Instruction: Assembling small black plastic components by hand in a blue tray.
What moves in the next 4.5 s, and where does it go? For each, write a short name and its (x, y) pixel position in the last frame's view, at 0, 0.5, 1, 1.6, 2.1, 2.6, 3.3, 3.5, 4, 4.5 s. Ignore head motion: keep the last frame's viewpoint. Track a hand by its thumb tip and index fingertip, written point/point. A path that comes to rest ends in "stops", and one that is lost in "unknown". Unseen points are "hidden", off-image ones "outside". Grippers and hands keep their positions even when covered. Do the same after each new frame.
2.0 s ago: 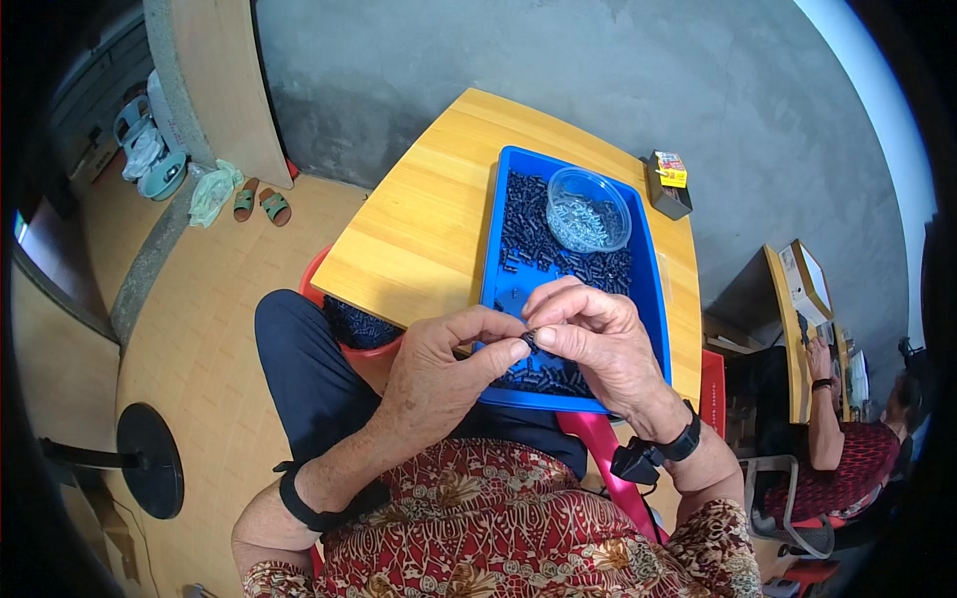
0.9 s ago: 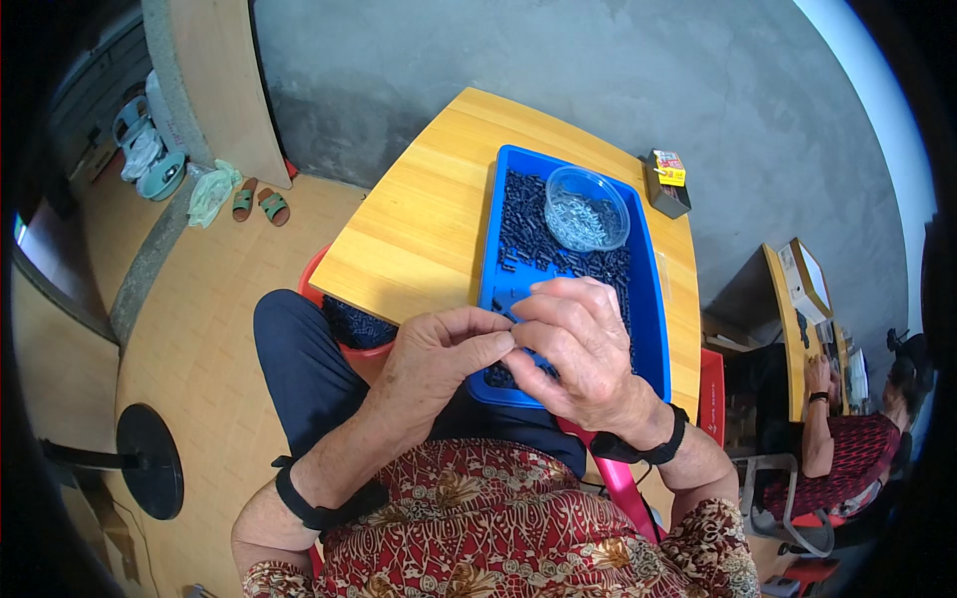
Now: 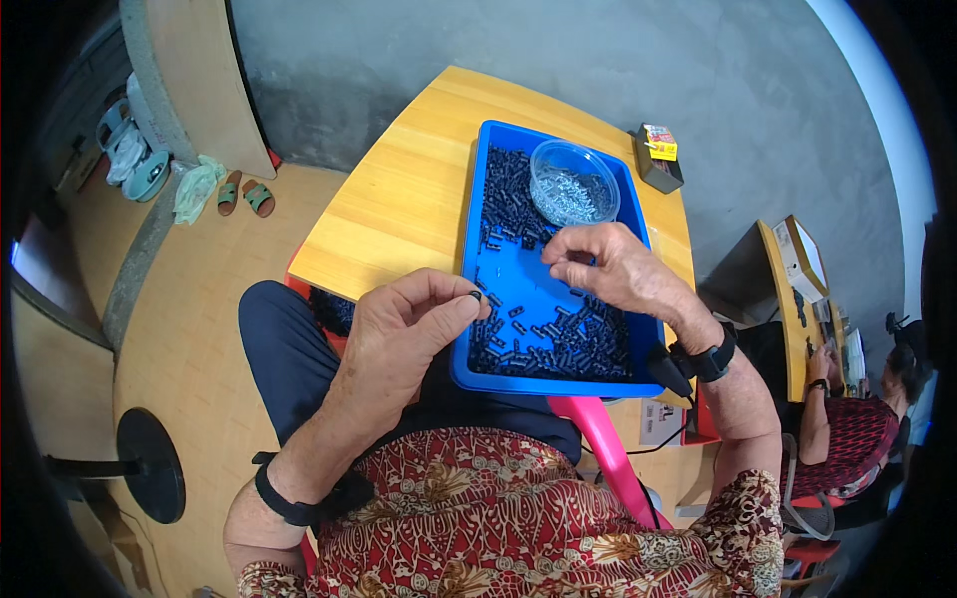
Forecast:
left hand: (473, 303)/(481, 301) (466, 301)/(471, 304) (461, 297)/(466, 301) (458, 302)/(463, 303) (461, 296)/(462, 302) (460, 300)/(465, 299) (456, 297)/(461, 296) (458, 300)/(463, 305) (465, 307)/(468, 306) (478, 315)/(483, 310)
right hand: (559, 273)/(553, 263) (558, 306)/(555, 303) (611, 265)/(599, 253) (586, 286)/(585, 280) (580, 300)/(583, 289) (727, 321)/(731, 319) (623, 282)/(621, 272) (598, 290)/(598, 281) (600, 282)/(599, 275) (577, 279)/(564, 270)

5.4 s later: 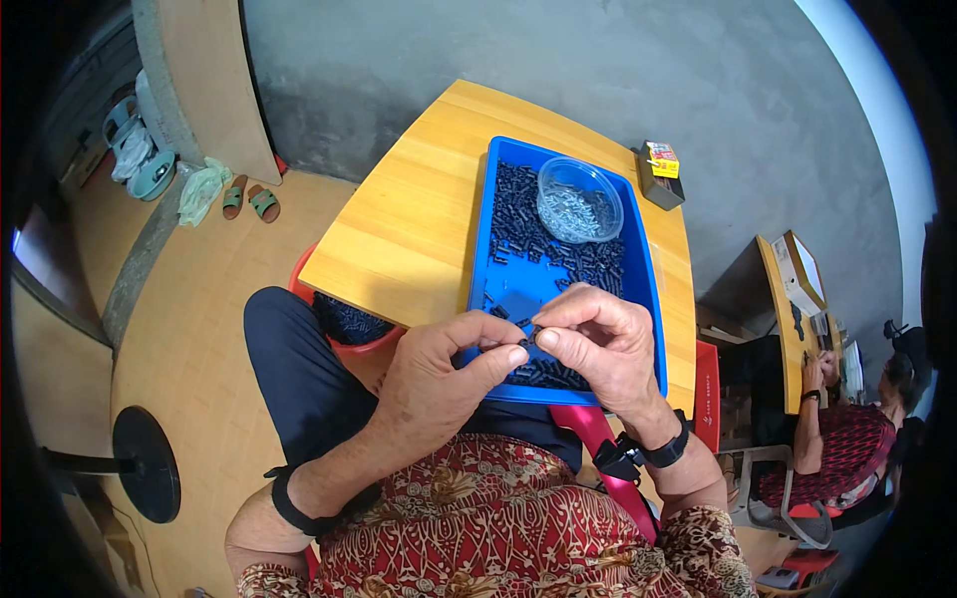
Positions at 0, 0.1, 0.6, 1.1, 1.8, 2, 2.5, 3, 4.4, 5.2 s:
small black plastic piece: (523, 344) (522, 344) (524, 346) (516, 340) (513, 338) (511, 335) (510, 329) (514, 332) (508, 336) (512, 344)
left hand: (516, 353)/(518, 345) (518, 356)/(516, 346) (518, 359)/(515, 352) (509, 341)/(511, 342) (508, 339)/(510, 343) (511, 343)/(511, 347) (504, 338)/(505, 338) (507, 331)/(513, 334) (504, 339)/(510, 344) (509, 352)/(509, 350)
right hand: (541, 343)/(541, 329) (540, 343)/(540, 329) (533, 356)/(534, 342) (513, 361)/(529, 317) (516, 352)/(525, 323) (525, 343)/(525, 328) (511, 356)/(521, 316) (510, 350)/(519, 311) (505, 353)/(511, 321) (525, 348)/(524, 334)

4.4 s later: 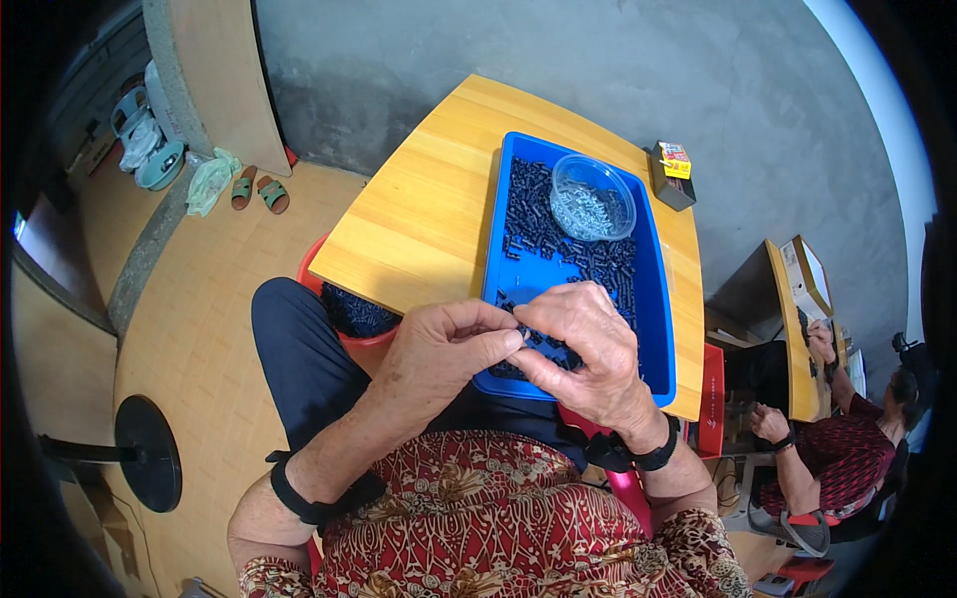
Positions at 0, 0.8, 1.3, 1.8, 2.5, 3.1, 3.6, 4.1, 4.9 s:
left hand: (518, 335)/(523, 340) (523, 348)/(522, 347) (521, 324)/(523, 329) (519, 333)/(522, 338) (515, 331)/(520, 343) (513, 340)/(515, 352) (512, 311)/(522, 334) (513, 319)/(522, 335) (298, 204)/(298, 209)
right hand: (518, 350)/(526, 317) (538, 344)/(537, 331) (517, 356)/(527, 315) (517, 352)/(528, 314) (514, 353)/(528, 320) (514, 346)/(526, 332) (512, 341)/(522, 317) (506, 345)/(517, 315) (532, 338)/(538, 315)

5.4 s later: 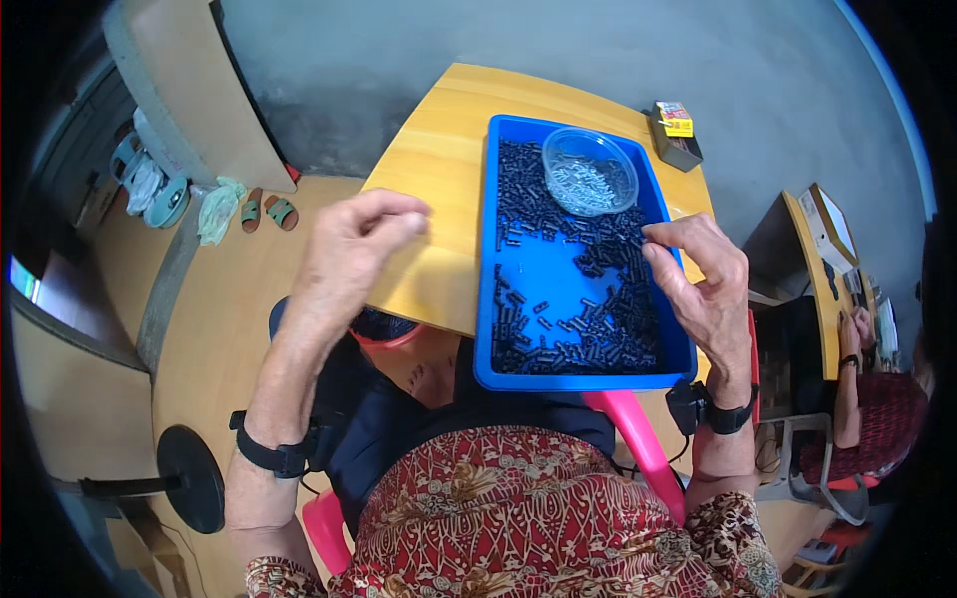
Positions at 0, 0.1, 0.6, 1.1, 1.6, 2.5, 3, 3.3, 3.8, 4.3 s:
small black plastic piece: hidden hidden hidden (581, 290) (583, 296) (510, 259) (509, 275) (507, 282) (519, 287) (508, 286)
left hand: (409, 214)/(415, 208) (483, 230)/(484, 225) (539, 309)/(532, 295) (581, 287)/(573, 282) (577, 290)/(577, 291) (504, 262)/(515, 266) (503, 279)/(512, 279) (499, 286)/(509, 283) (513, 295)/(519, 288) (499, 291)/(508, 282)
right hand: (653, 254)/(657, 240) (659, 254)/(663, 240) (666, 259)/(671, 252) (627, 289)/(633, 264) (583, 313)/(595, 288) (612, 273)/(610, 255) (593, 280)/(583, 267) (600, 290)/(588, 276) (589, 284)/(583, 270) (593, 212)/(581, 183)

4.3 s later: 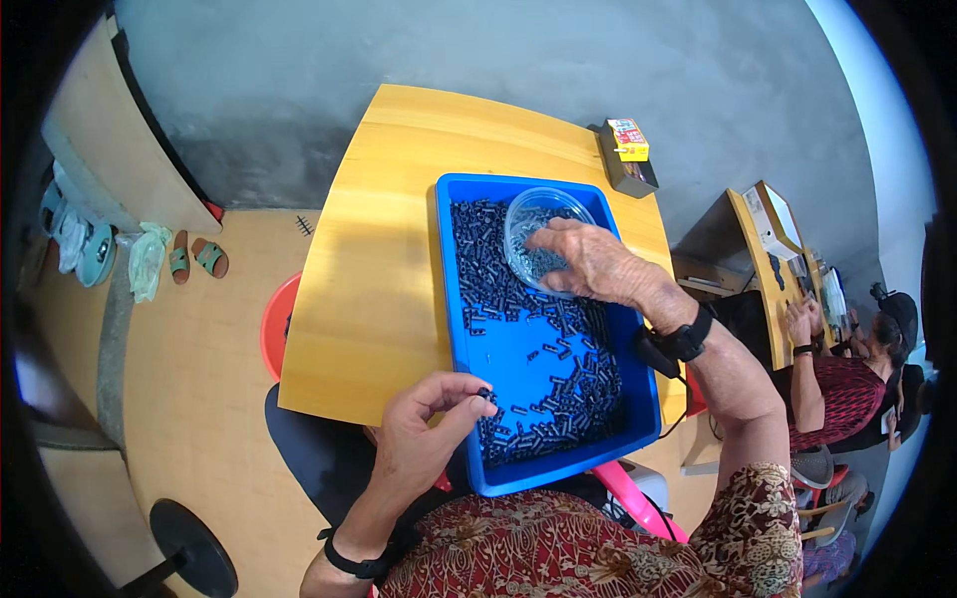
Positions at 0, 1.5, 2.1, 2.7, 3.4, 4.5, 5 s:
small black plastic piece: (484, 393) (475, 394) (464, 411) (466, 409) (468, 407) stops
left hand: (477, 402)/(483, 387) (471, 402)/(478, 385) (461, 415)/(468, 406) (462, 417)/(469, 405) (465, 415)/(470, 402) stops
right hand: (554, 273)/(540, 242) (568, 236)/(559, 217) (573, 349)/(566, 340) (553, 349)/(539, 334) (546, 359)/(544, 357) (549, 344)/(540, 333) (545, 366)/(542, 356)

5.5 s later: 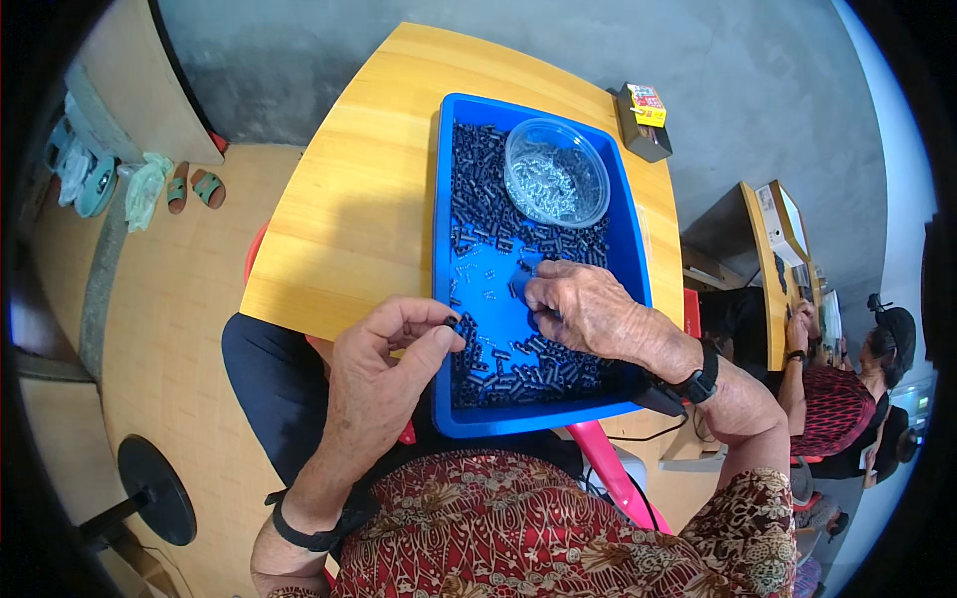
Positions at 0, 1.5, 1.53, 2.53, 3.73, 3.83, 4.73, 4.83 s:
small black plastic piece: (450, 323) (449, 319) (449, 319) (449, 316) (486, 337) stops
left hand: (446, 331)/(449, 316) (444, 330)/(447, 315) (445, 330)/(447, 315) (444, 327)/(448, 309) (478, 351)/(482, 331) (481, 354)/(484, 333) stops
right hand: (545, 318)/(541, 298) (479, 271)/(481, 259) (480, 271)/(481, 259) (484, 271)/(477, 258) (515, 339)/(510, 332) (516, 342)/(512, 338) (510, 349)/(510, 333) (502, 355)/(505, 335)

